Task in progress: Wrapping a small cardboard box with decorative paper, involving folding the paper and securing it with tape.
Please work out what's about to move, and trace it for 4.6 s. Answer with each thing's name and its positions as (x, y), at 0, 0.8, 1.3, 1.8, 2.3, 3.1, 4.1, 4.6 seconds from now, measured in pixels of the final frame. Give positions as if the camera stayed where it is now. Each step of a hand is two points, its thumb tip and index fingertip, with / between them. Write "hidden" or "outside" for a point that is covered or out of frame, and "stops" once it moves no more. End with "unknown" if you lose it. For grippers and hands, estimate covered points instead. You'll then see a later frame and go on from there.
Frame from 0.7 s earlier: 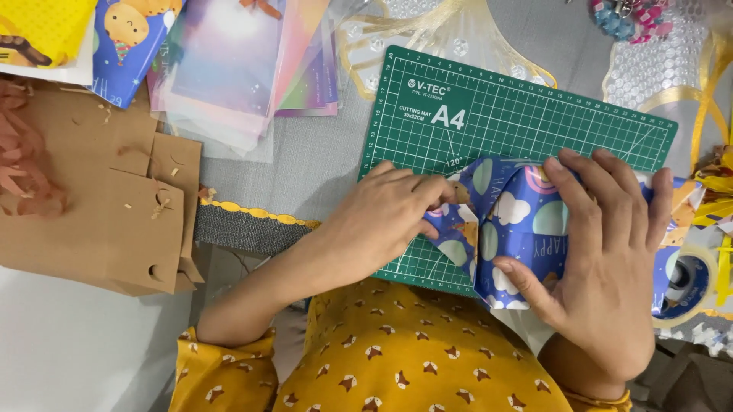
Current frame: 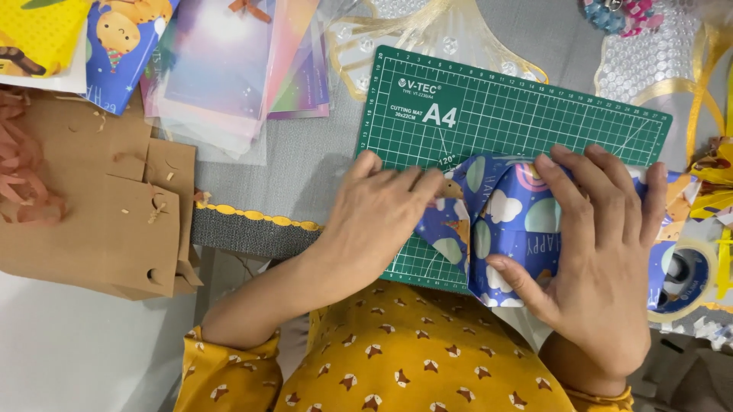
box in blue patterned wrapping paper: (555, 231) (551, 225) (547, 228) (549, 229) (551, 230) (558, 219) (563, 235) (559, 251)
left hand: (419, 199)/(433, 182) (460, 214)/(461, 222) (471, 228)/(465, 226) (478, 313)/(474, 200) (484, 304)/(470, 217) (486, 286)/(464, 193) (545, 322)/(488, 303) (528, 337)/(495, 187)
right hand: (485, 257)/(540, 166) (485, 255)/(536, 164) (482, 254)/(536, 163) (484, 253)/(534, 164) (485, 252)/(536, 162) (534, 258)/(659, 153) (579, 274)/(670, 209) (640, 260)/(729, 213)

